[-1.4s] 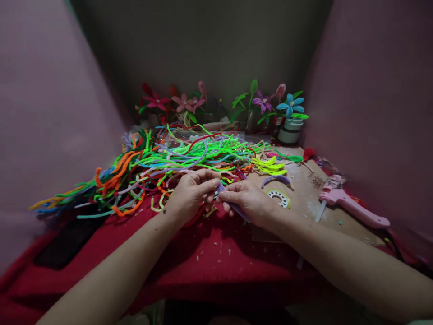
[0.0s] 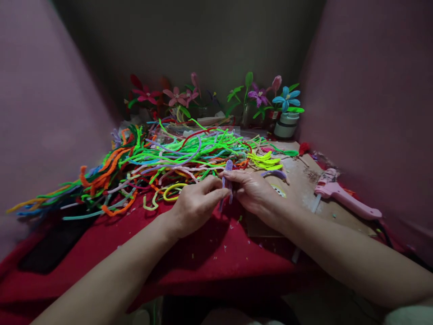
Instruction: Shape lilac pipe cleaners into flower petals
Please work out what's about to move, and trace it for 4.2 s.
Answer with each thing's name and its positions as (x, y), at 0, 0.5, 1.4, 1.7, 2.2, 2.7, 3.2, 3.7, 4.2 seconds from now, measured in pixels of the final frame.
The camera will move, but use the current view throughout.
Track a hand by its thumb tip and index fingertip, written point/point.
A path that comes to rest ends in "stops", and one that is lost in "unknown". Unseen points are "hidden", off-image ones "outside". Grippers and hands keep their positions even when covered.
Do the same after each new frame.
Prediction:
lilac pipe cleaner petal: (228, 178) (227, 175) (221, 178) (221, 178) (222, 179) (224, 176) (221, 176) stops
left hand: (220, 196)/(230, 194) (218, 195)/(231, 189) (216, 187)/(214, 189) (218, 189)/(214, 192) (224, 196)/(222, 199) (218, 191)/(222, 192) (218, 190)/(218, 179) (222, 188)/(215, 191) (223, 192)/(219, 193)
right hand: (224, 175)/(225, 175) (226, 175)/(228, 178) (224, 185)/(225, 189) (225, 186)/(223, 190) (219, 187)/(224, 187) (222, 181)/(223, 183) (219, 184)/(221, 189) (219, 183)/(219, 185) (217, 186)/(218, 190)

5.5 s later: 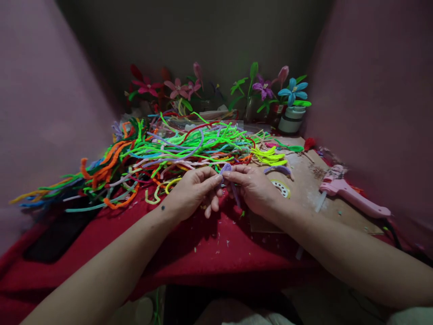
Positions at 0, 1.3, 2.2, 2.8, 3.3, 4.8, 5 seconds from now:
lilac pipe cleaner petal: (227, 172) (216, 166) (220, 170) (219, 170) (222, 176) (223, 185) (225, 186)
left hand: (228, 178)/(221, 186) (218, 178)/(216, 181) (218, 182)/(221, 180) (219, 181)/(221, 183) (221, 186)/(220, 189) (224, 189)/(218, 197) (225, 191)/(218, 198)
right hand: (221, 174)/(223, 179) (225, 167)/(229, 171) (221, 180)/(220, 184) (219, 179)/(222, 179) (219, 176)/(222, 183) (220, 176)/(225, 181) (222, 178)/(227, 181)

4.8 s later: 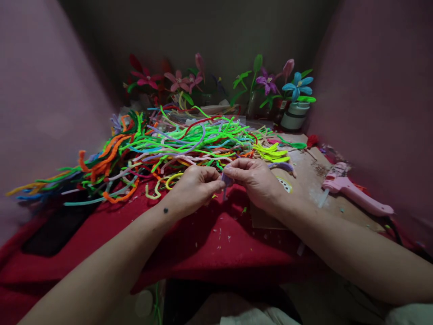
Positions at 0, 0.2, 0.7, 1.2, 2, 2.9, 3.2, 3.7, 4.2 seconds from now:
lilac pipe cleaner petal: (225, 180) (227, 182) (224, 179) (224, 184) (213, 168) (216, 174) stops
left hand: (226, 185)/(220, 192) (227, 187)/(220, 194) (230, 187)/(218, 198) (229, 194)/(217, 204) (219, 167)/(220, 165) (219, 167)/(220, 172) (220, 168)/(215, 179) (220, 165)/(212, 175) (223, 171)/(216, 180)
right hand: (223, 171)/(228, 176) (224, 172)/(229, 176) (227, 170)/(230, 173) (224, 172)/(231, 178) (216, 176)/(220, 190) (216, 177)/(221, 190) (214, 180)/(221, 193) (216, 182)/(221, 192) (219, 180)/(225, 191)

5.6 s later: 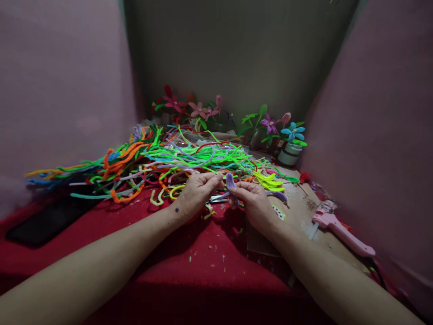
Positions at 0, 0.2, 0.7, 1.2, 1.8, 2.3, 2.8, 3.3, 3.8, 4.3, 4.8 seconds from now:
lilac pipe cleaner petal: (231, 184) (228, 184) (224, 191) (226, 188) (225, 188) (221, 194) (225, 192) (233, 182) (272, 149) (248, 160) (242, 169)
left hand: (224, 175)/(223, 191) (226, 176)/(225, 187) (229, 187)/(223, 193) (228, 188)/(223, 194) (225, 190)/(220, 193) (226, 185)/(223, 189) (228, 185)/(222, 190) (236, 173)/(233, 175) (244, 166)/(240, 171) (237, 166)/(236, 172) (238, 177)/(236, 182)
right hand: (231, 189)/(231, 199) (230, 190)/(229, 199) (229, 194)/(225, 201) (229, 191)/(229, 198) (223, 192)/(227, 201) (221, 195)/(225, 205) (222, 197)/(227, 206) (232, 187)/(239, 195) (274, 143)/(279, 148) (247, 160)/(249, 166) (239, 172)/(243, 180)

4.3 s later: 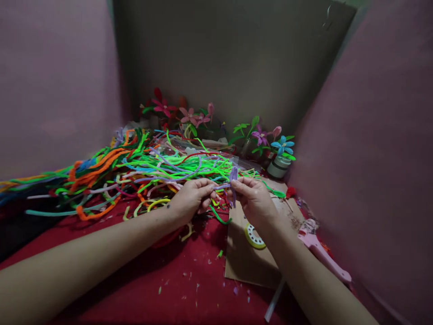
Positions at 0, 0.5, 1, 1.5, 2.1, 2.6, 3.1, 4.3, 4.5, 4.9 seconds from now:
lilac pipe cleaner petal: (233, 181) (226, 189) (231, 188) (232, 190) (230, 193) (234, 191) (232, 191) (219, 200) stops
left hand: (221, 186)/(220, 192) (222, 197)/(219, 203) (230, 199)/(229, 203) (235, 212)/(230, 213) (221, 203)/(217, 209) (227, 206)/(224, 210) (232, 227)/(224, 217) (219, 203)/(215, 208) (219, 207)/(216, 211) (220, 205)/(218, 206)
right hand: (230, 182)/(233, 188) (223, 193)/(226, 201) (228, 190)/(229, 192) (229, 193)/(230, 197) (227, 194)/(228, 202) (231, 191)/(230, 198) (228, 192)/(230, 203) (217, 205)/(220, 211) (218, 208)/(222, 216) (218, 209)/(221, 215)

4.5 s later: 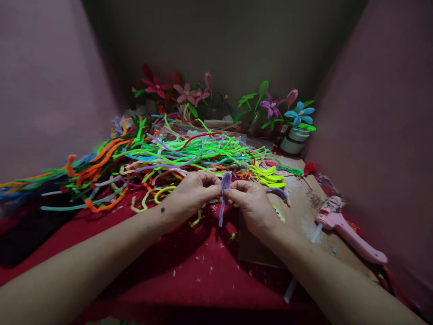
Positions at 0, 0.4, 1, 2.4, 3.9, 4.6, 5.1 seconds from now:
lilac pipe cleaner petal: (225, 187) (226, 187) (224, 195) (236, 175) (228, 180) stops
left hand: (225, 191)/(223, 195) (226, 188)/(224, 189) (226, 186)/(225, 192) (218, 172)/(216, 174) (229, 185)/(224, 191) (228, 187)/(224, 192) (226, 189)/(225, 189)
right hand: (224, 192)/(229, 200) (224, 194)/(228, 199) (217, 198)/(223, 211) (233, 176)/(235, 183) (230, 178)/(228, 189) (229, 178)/(229, 189) (227, 188)/(228, 194)

